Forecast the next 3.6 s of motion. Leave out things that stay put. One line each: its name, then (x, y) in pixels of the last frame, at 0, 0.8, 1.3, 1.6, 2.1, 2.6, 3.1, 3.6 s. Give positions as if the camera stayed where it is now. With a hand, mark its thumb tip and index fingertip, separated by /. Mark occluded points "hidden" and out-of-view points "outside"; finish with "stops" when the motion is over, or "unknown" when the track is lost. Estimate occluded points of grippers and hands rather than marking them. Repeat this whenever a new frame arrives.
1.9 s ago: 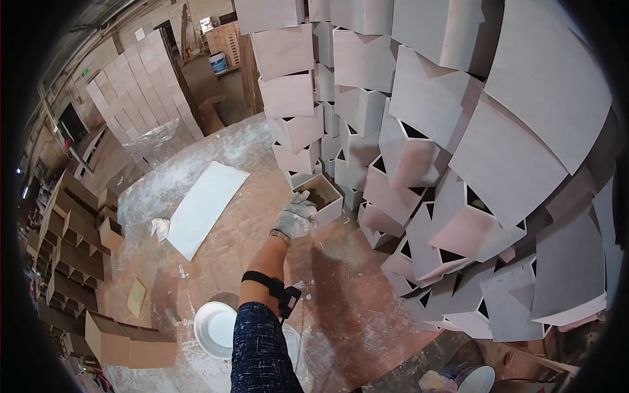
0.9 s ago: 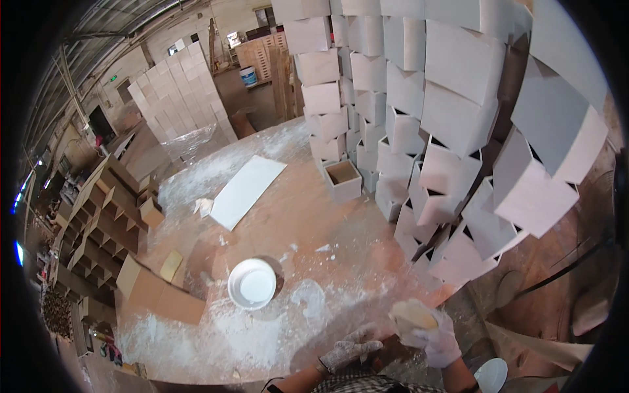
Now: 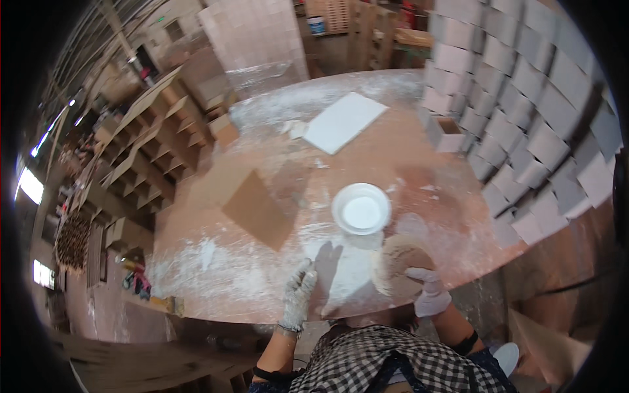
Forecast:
brown fiberboard open box: (226, 194) (250, 187) (257, 208) (298, 272) (314, 280) (302, 284) (299, 285) (294, 281)
round scraper loaded with putty: (402, 267) (364, 265) (381, 254) (386, 256) (365, 253) (354, 257) (339, 259) (328, 311)
left hand: (314, 274)/(309, 263) (246, 211)/(245, 209) (255, 226)/(254, 215) (288, 274)/(289, 261) (311, 274)/(313, 260) (307, 278)/(309, 263) (306, 278)/(309, 263) (313, 280)/(319, 266)
right hand: (408, 275)/(403, 254) (367, 273)/(366, 253) (385, 263)/(389, 241) (384, 269)/(386, 241) (367, 272)/(357, 256) (362, 269)/(350, 258) (346, 289)/(333, 259) (341, 312)/(310, 301)

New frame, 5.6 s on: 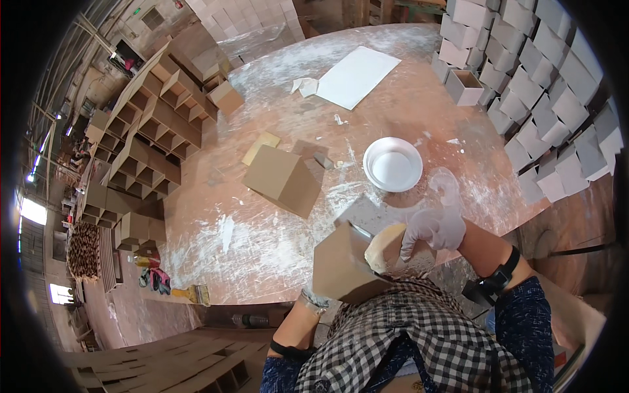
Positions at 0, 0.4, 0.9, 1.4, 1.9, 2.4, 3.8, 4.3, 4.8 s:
brown fiberboard open box: hidden (343, 268) (336, 280) (345, 269) (343, 271) (354, 272) (341, 240) (347, 240) (346, 243)
round scraper loaded with putty: (392, 250) (383, 236) (368, 281) (384, 270) (355, 279) (389, 260) (361, 214) (400, 260) (425, 207)
right hand: (411, 260)/(401, 250) (400, 245)/(394, 243) (387, 286)/(372, 276) (409, 272)/(397, 263) (389, 281)/(376, 273) (415, 267)/(408, 258) (370, 228)/(361, 199) (407, 277)/(391, 245) (424, 222)/(417, 203)

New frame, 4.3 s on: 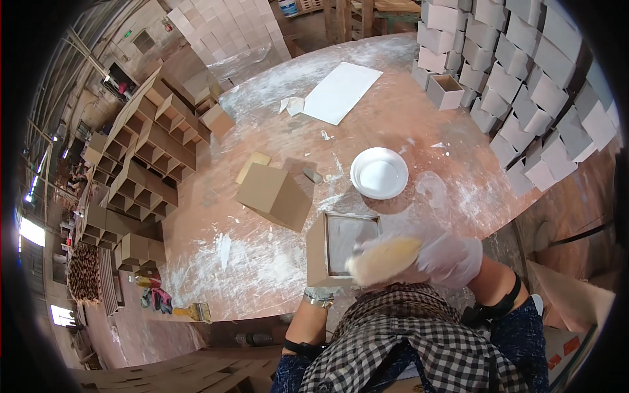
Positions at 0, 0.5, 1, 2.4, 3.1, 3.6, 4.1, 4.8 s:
brown fiberboard open box: (339, 250) (338, 252) (346, 263) (335, 254) (341, 251) (337, 248) (345, 242) (346, 232)
round scraper loaded with putty: (384, 259) (406, 208) (368, 214) (374, 264) (418, 234) (404, 284) (396, 210) (430, 231)
left hand: (343, 246)/(345, 229) (338, 245)/(337, 229) (349, 256)/(347, 243) (355, 243)/(356, 222) (345, 246)/(348, 228) (345, 245)/(348, 229) (348, 240)/(351, 225) (352, 242)/(353, 229)
right hand: (393, 275)/(374, 246) (406, 223)/(399, 206) (372, 238)/(362, 210) (388, 273)/(353, 252) (427, 249)/(410, 216) (408, 296)/(396, 263) (404, 234)/(397, 193) (438, 263)/(431, 210)

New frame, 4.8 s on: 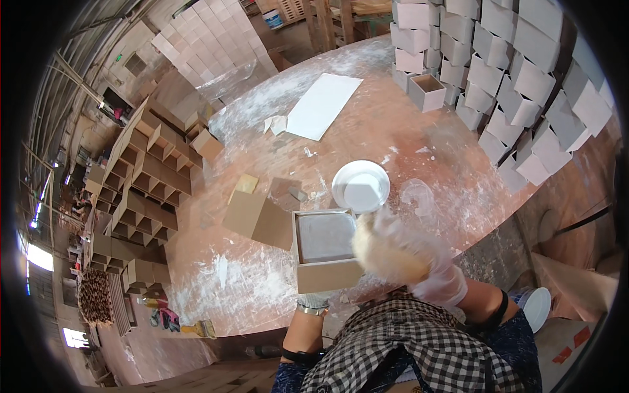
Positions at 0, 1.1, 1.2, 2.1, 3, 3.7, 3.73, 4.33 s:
brown fiberboard open box: (327, 251) (352, 268) (359, 270) (362, 271) (360, 273) stops
round scraper loaded with putty: (390, 255) (424, 233) (422, 230) (376, 281) (381, 260) (381, 277) (386, 284) (379, 273)
left hand: (333, 260)/(335, 246) (350, 284)/(348, 274) (357, 278)/(355, 269) (364, 287)/(362, 274) (367, 282)/(365, 267) (364, 287)/(361, 272) (363, 288)/(360, 273) (371, 286)/(367, 270)
right hand: (400, 286)/(390, 233) (428, 244)/(424, 226) (427, 240)/(421, 224) (376, 287)/(368, 266) (387, 266)/(379, 247) (386, 273)/(381, 254) (388, 279)/(381, 260) (384, 277)/(379, 255)

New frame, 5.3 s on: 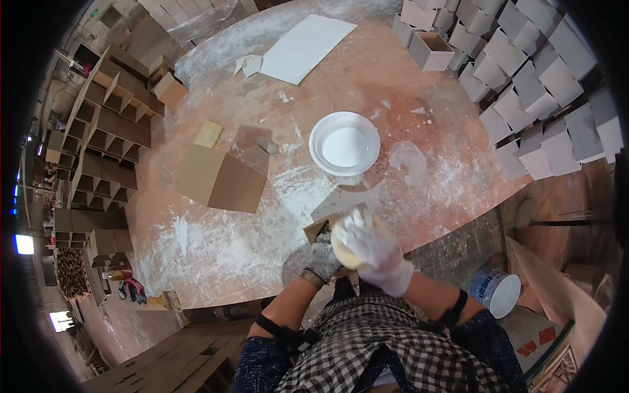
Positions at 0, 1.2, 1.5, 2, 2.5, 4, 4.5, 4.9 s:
brown fiberboard open box: (331, 239) (342, 227) (347, 231) hidden hidden (344, 228) (360, 222) (366, 224)
round scraper loaded with putty: (349, 246) (355, 258) (394, 256) (384, 267) (384, 222) (387, 259) (397, 236) (411, 223)
right hand: (351, 242)/(342, 219) (371, 253)/(356, 238) (395, 248)/(393, 229) (382, 264)/(379, 249) (389, 230)/(388, 202) (390, 256)/(383, 241) (402, 241)/(393, 223) (421, 239)/(412, 208)

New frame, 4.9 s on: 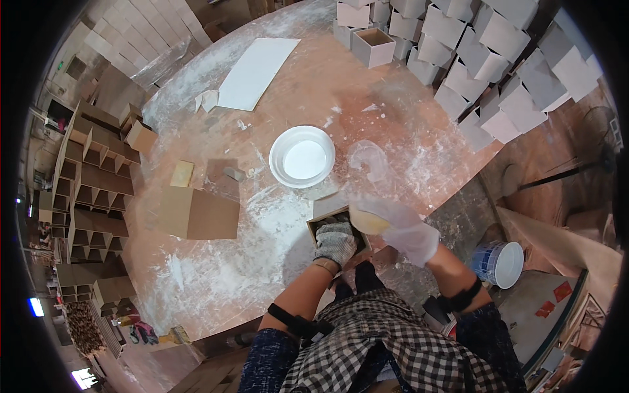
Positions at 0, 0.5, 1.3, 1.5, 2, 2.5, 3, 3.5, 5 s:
brown fiberboard open box: (337, 230) (338, 232) (343, 230) (342, 229) (340, 230) (337, 228) (323, 233) (317, 227) (325, 227)
round scraper loaded with putty: (369, 219) (386, 249) (397, 264) (397, 231) (388, 255) (383, 248) (411, 239) (388, 230) (347, 279)
left hand: (349, 240)/(344, 232) (351, 240)/(342, 234) (355, 236)/(347, 232) (352, 236)/(345, 231) (353, 235)/(346, 232) (352, 236)/(350, 232) (341, 230)/(325, 224) (331, 221)/(322, 221) (334, 236)/(336, 221)
right hand: (383, 233)/(367, 205) (395, 259)/(375, 240) (406, 267)/(392, 255) (404, 245)/(393, 232) (396, 260)/(381, 249) (396, 262)/(381, 241) (415, 244)/(410, 222) (396, 226)/(386, 218) (359, 291)/(342, 261)

